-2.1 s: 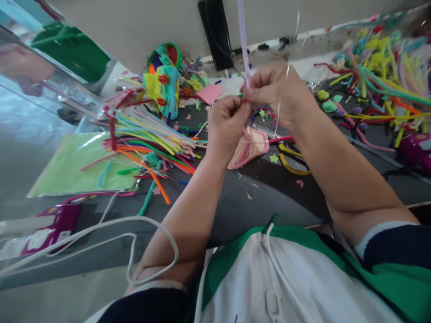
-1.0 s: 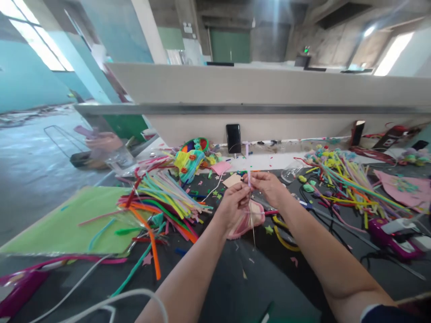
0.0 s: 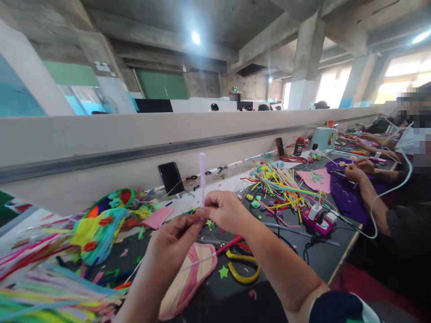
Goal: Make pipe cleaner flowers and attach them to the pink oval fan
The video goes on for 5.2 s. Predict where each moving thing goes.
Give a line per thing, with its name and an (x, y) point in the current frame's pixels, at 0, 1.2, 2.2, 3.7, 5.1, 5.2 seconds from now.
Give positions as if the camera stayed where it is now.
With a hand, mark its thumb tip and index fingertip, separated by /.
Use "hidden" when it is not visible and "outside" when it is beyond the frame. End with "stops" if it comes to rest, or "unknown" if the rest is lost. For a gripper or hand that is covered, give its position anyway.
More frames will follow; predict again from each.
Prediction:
lilac pipe cleaner with thin wires: (203, 184) (208, 191) (190, 188) (200, 186) stops
right hand: (193, 214)/(205, 215) (203, 208)/(206, 214) (192, 209)/(197, 212) (198, 214)/(204, 219) (196, 211)/(201, 213) (195, 210)/(202, 211)

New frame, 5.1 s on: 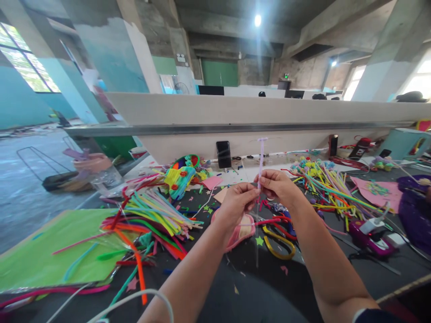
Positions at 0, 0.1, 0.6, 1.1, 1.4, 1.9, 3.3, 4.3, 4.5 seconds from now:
lilac pipe cleaner with thin wires: (261, 164) (258, 162) (262, 163) (254, 162) (260, 164) (266, 165) (256, 159) (269, 160) (271, 159)
left hand: (260, 191)/(256, 197) (255, 189)/(253, 196) (262, 188)/(259, 196) (260, 186)/(256, 195) (266, 193)/(261, 200) (272, 196)/(270, 200) (256, 191)/(255, 197) (268, 198)/(262, 204) (268, 195)/(262, 202)
right hand: (258, 180)/(259, 184) (255, 180)/(258, 183) (259, 180)/(263, 185) (257, 175)/(258, 181) (259, 179)/(263, 184) (269, 182)/(266, 189) (262, 174)/(259, 180) (267, 186)/(267, 190) (267, 184)/(266, 188)

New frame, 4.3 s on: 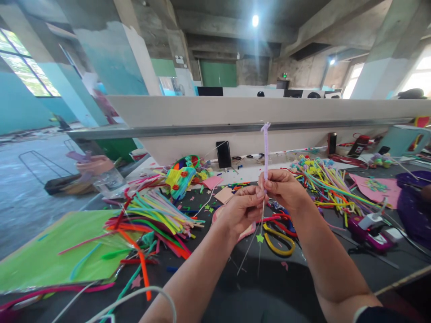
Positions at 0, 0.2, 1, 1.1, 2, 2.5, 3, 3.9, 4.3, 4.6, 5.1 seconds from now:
left hand: (266, 194)/(260, 201) (266, 192)/(261, 199) (265, 190)/(263, 199) (266, 193)/(265, 200) (265, 190)/(261, 197) (265, 189)/(260, 197) (273, 202)/(270, 209) (252, 188)/(253, 193) (261, 188)/(256, 196) (269, 195)/(266, 201) (252, 189)/(254, 194)
right hand: (265, 183)/(265, 187) (265, 181)/(264, 185) (264, 176)/(268, 184) (268, 177)/(268, 183) (264, 174)/(265, 178) (261, 172)/(260, 175) (271, 179)/(269, 187) (254, 180)/(259, 186) (256, 179)/(262, 185) (269, 181)/(266, 189) (250, 177)/(257, 182)

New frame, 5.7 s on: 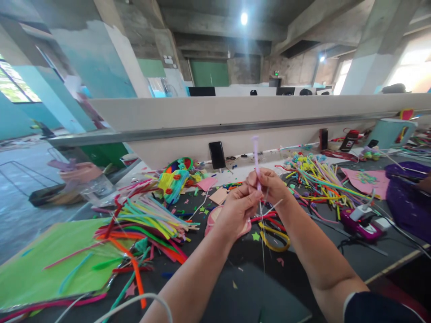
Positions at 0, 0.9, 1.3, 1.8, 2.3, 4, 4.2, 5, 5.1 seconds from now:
lilac pipe cleaner with thin wires: (257, 163) (254, 159) (255, 161) (260, 158) (256, 157) (259, 155) (257, 159) (242, 153) (254, 154)
left hand: (260, 192)/(256, 200) (251, 187)/(247, 196) (255, 192)/(252, 197) (258, 192)/(256, 200) (251, 192)/(250, 199) (248, 187)/(251, 191) (256, 188)/(253, 195) (235, 182)/(236, 187) (241, 186)/(243, 190)
right hand: (258, 174)/(253, 183) (245, 178)/(255, 184) (248, 178)/(258, 185) (254, 179)/(257, 185) (249, 175)/(252, 179) (249, 170)/(254, 177) (255, 172)/(257, 178) unknown

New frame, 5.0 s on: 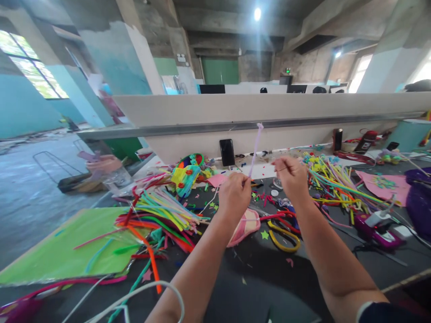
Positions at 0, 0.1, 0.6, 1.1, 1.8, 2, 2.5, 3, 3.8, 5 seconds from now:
lilac pipe cleaner with thin wires: (255, 151) (268, 153) (274, 157) (265, 155) (272, 159) (265, 151) (275, 156) (249, 145) (271, 156) (268, 158)
left hand: (247, 180)/(248, 185) (254, 184)/(256, 188) (270, 189)/(268, 196) (264, 185)/(260, 194) (276, 190)/(271, 196) (263, 183)/(260, 190) (274, 192)/(273, 198) (247, 177)/(246, 183) (271, 190)/(267, 196) (267, 188)/(264, 191)

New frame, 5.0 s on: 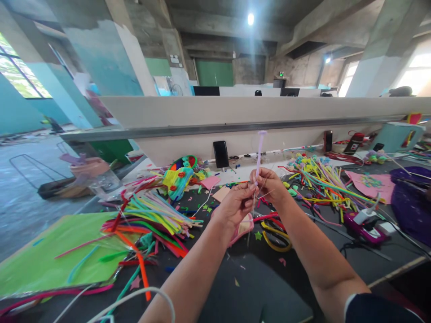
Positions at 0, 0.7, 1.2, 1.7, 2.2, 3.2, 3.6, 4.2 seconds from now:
lilac pipe cleaner with thin wires: (259, 159) (271, 155) (240, 145) (267, 150) (265, 157) (257, 152) (270, 155) (250, 150)
left hand: (258, 188)/(255, 191) (269, 198)/(265, 202) (236, 178)/(235, 185) (253, 186)/(250, 195) (266, 190)/(261, 199) (253, 187)/(250, 194) (266, 195)/(263, 203) (247, 185)/(248, 193)
right hand: (255, 178)/(256, 181) (269, 184)/(266, 191) (281, 154)/(278, 159) (251, 179)/(255, 183) (264, 177)/(260, 184) (252, 173)/(256, 178) (267, 175)/(266, 185) (247, 174)/(250, 179)

